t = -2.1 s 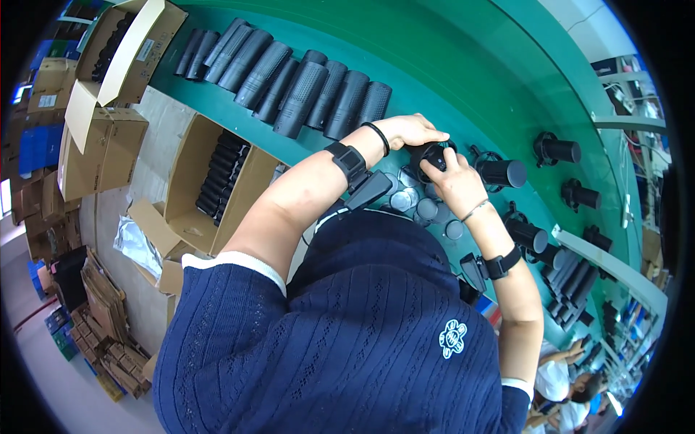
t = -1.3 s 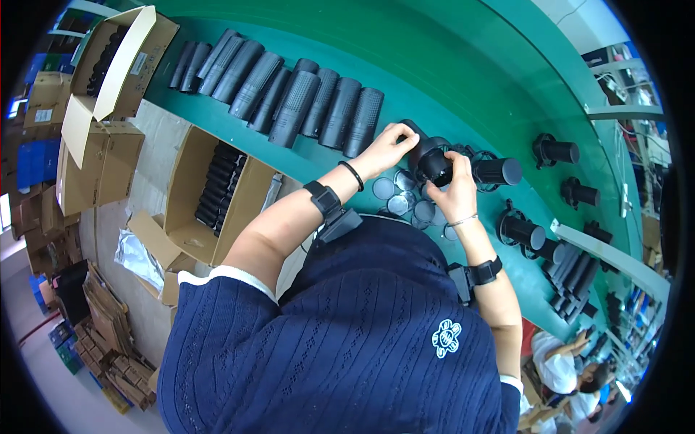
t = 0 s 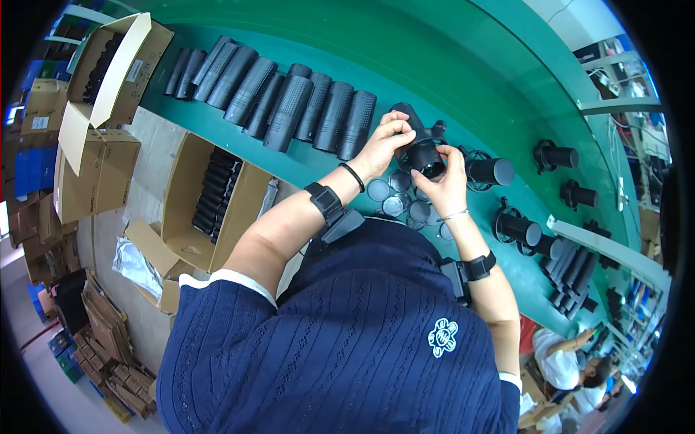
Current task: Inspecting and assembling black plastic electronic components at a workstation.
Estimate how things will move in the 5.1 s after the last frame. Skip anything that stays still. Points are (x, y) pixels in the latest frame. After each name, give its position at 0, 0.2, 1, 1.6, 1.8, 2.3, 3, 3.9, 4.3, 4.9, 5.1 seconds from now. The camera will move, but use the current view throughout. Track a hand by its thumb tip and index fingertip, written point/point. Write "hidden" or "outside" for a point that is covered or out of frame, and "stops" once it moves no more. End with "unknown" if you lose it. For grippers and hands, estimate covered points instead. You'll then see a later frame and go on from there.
black microphone with shock mount: (418, 142) (420, 141) (425, 138) (441, 131) (430, 133) (439, 136) (485, 82) (500, 63) (520, 95) stops
black microphone with shock mount: (488, 170) (488, 170) (488, 170) (488, 170) (488, 170) (488, 170) (488, 170) (488, 170) (488, 170) (487, 147) (472, 149)
left hand: (411, 132)/(410, 140) (409, 134)/(409, 141) (420, 112)/(415, 116) (447, 145)/(434, 97) (425, 147)/(420, 103) (427, 165)/(428, 117) (441, 55)/(452, 67) (481, 64)/(469, 48) (479, 139)/(495, 105) (495, 145)/(486, 130) (481, 144)/(474, 130)
right hand: (418, 173)/(441, 147) (426, 173)/(440, 145) (440, 177)/(446, 149) (442, 184)/(460, 149) (439, 183)/(455, 148) (449, 178)/(469, 152) (476, 219)/(475, 212) (473, 227)/(473, 221) (473, 234)/(473, 228) (463, 199)/(489, 187) (459, 196)/(488, 176)

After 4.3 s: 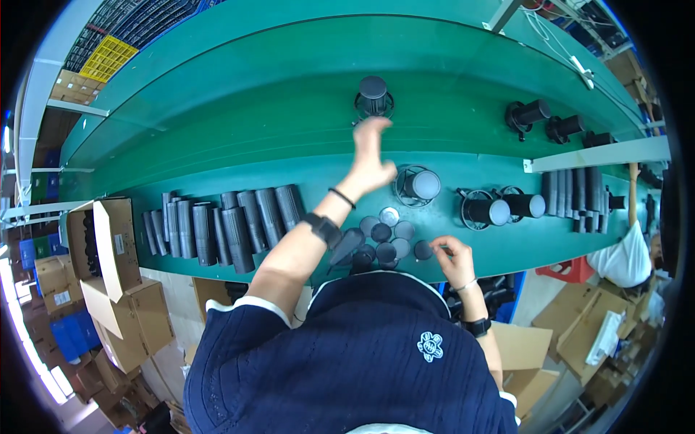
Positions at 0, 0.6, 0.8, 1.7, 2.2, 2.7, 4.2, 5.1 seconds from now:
black microphone with shock mount: (418, 184) (379, 188) (370, 198) (365, 210) (355, 209) (359, 220) (350, 217) (348, 219)
left hand: (393, 160)/(384, 120) (389, 177)/(382, 160) (373, 189)/(368, 171) (378, 215)/(363, 176) (362, 196)/(354, 176) (355, 178)/(360, 183) (353, 190)/(360, 205) (348, 195)/(364, 201)
right hand: (438, 248)/(434, 243) (407, 228)/(424, 201) (400, 230)/(415, 195) (414, 212)/(391, 206) (393, 234)/(402, 202) (375, 225)/(385, 203) (377, 213)/(373, 197) (379, 199)/(376, 193)

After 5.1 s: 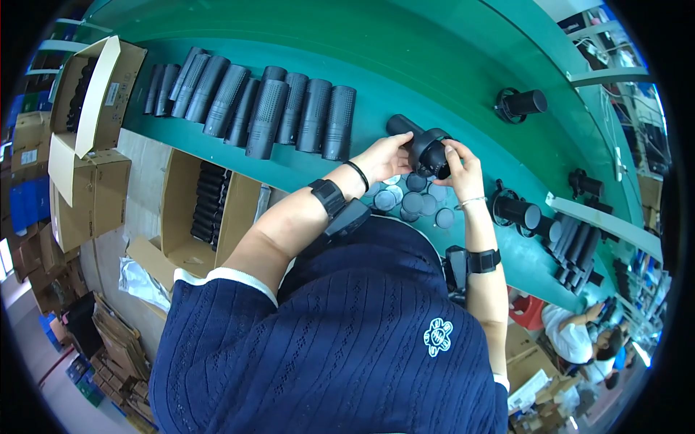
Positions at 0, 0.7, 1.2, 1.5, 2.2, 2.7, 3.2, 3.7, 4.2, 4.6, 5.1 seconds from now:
black microphone with shock mount: (420, 146) (432, 119) (452, 62) (511, 100) stops
black microphone with shock mount: (517, 212) (517, 212) (517, 212) (510, 205) (451, 138) (443, 139) (442, 148) (446, 148) (427, 139) (434, 128) (447, 93)
left hand: (408, 130)/(415, 145) (435, 105)/(432, 105) (465, 73)/(455, 46) (465, 89)/(462, 62) (455, 153)/(459, 122) (454, 149)/(451, 129) (440, 159)/(448, 128) (463, 153)/(454, 138) (424, 126)/(421, 121) (427, 145)/(433, 101) (441, 107)/(448, 65)
right hand: (446, 147)/(441, 141) (479, 150)/(463, 144) (513, 221)/(525, 211) (516, 210)/(538, 197) (475, 181)/(486, 169) (446, 186)/(476, 163) (450, 189)/(475, 162) (448, 192)/(467, 161) (443, 184)/(464, 159) (456, 194)/(474, 173) (489, 206)/(503, 192)

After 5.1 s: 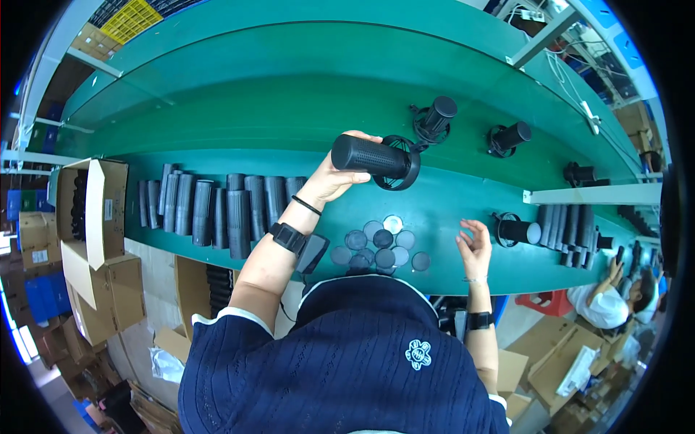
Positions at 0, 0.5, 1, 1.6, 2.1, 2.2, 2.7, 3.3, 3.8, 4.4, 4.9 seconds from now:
black microphone with shock mount: (376, 159) (372, 112) (395, 108) stops
black microphone with shock mount: (518, 231) (515, 229) (465, 219) (392, 204) (387, 209) (381, 214) (339, 139) (317, 98) (342, 103) stops
left hand: (370, 180)/(367, 135) (380, 120)/(366, 93) (427, 192)/(429, 179) (389, 216)/(399, 192) (383, 227)/(380, 191) (378, 235)/(373, 201) (350, 156)/(334, 129) (331, 111)/(307, 92) (445, 330)/(445, 329) (435, 381)/(435, 379) (431, 404)/(445, 390)
right hand: (458, 239)/(469, 221) (522, 234)/(537, 218) (494, 228)/(499, 200) (432, 230)/(434, 208) (402, 245)/(419, 217) (398, 242)/(416, 216) (414, 239)/(426, 217) (442, 335)/(443, 330) (404, 413)/(400, 416) (437, 357)/(444, 354) (426, 397)/(431, 393)

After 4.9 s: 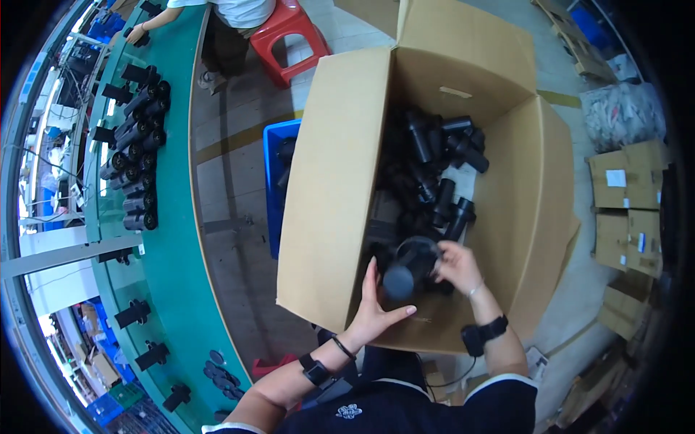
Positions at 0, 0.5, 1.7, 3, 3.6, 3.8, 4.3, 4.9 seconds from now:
black microphone with shock mount: (409, 269) (368, 311) (243, 403) outside outside outside outside outside
black microphone with shock mount: hidden hidden (388, 176) (172, 345) (169, 314) (171, 317) (160, 369) (160, 369)
black microphone with shock mount: hidden hidden (471, 222) (164, 287) stops
left hand: (408, 302)/(388, 267) (375, 340)/(376, 295) (281, 392)/(283, 357) outside/(192, 427) (190, 431)/(190, 421) (189, 428)/(190, 418) outside/(185, 432) (185, 427)/(186, 418)
right hand: (433, 263)/(432, 245) (413, 127)/(405, 117) (424, 161)/(420, 105) (169, 337)/(168, 330) (173, 311)/(182, 306) (174, 314)/(183, 307) (205, 420)/(191, 408) (196, 398)/(207, 408)

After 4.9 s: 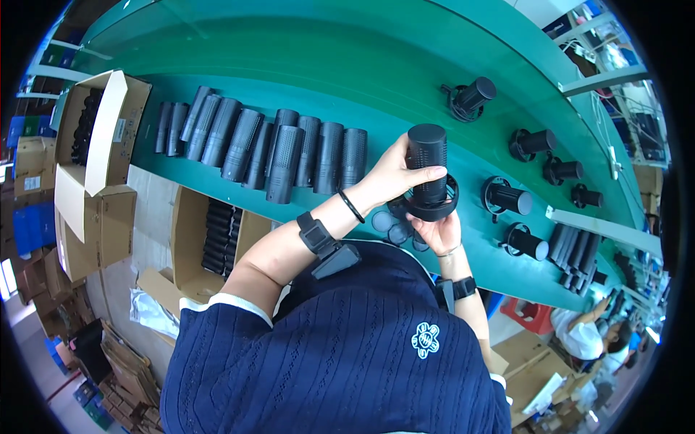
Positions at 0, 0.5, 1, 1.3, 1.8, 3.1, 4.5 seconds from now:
black microphone with shock mount: (429, 171) (421, 165) (438, 171) (440, 175) (452, 155) (406, 60) (406, 60)
black microphone with shock mount: (507, 199) (507, 199) (507, 199) (507, 199) (507, 199) (422, 176) (418, 181)
left hand: (444, 173)/(433, 142) (442, 170)/(424, 141) (442, 187)/(434, 141) (448, 188)/(441, 146) (454, 167)/(443, 125) (430, 198)/(438, 166) (414, 170)/(413, 189)
right hand: (446, 195)/(422, 192) (427, 212)/(434, 183) (446, 215)/(430, 195) (454, 208)/(422, 192) (445, 195)/(412, 196) (458, 182)/(461, 137) (427, 196)/(442, 189)

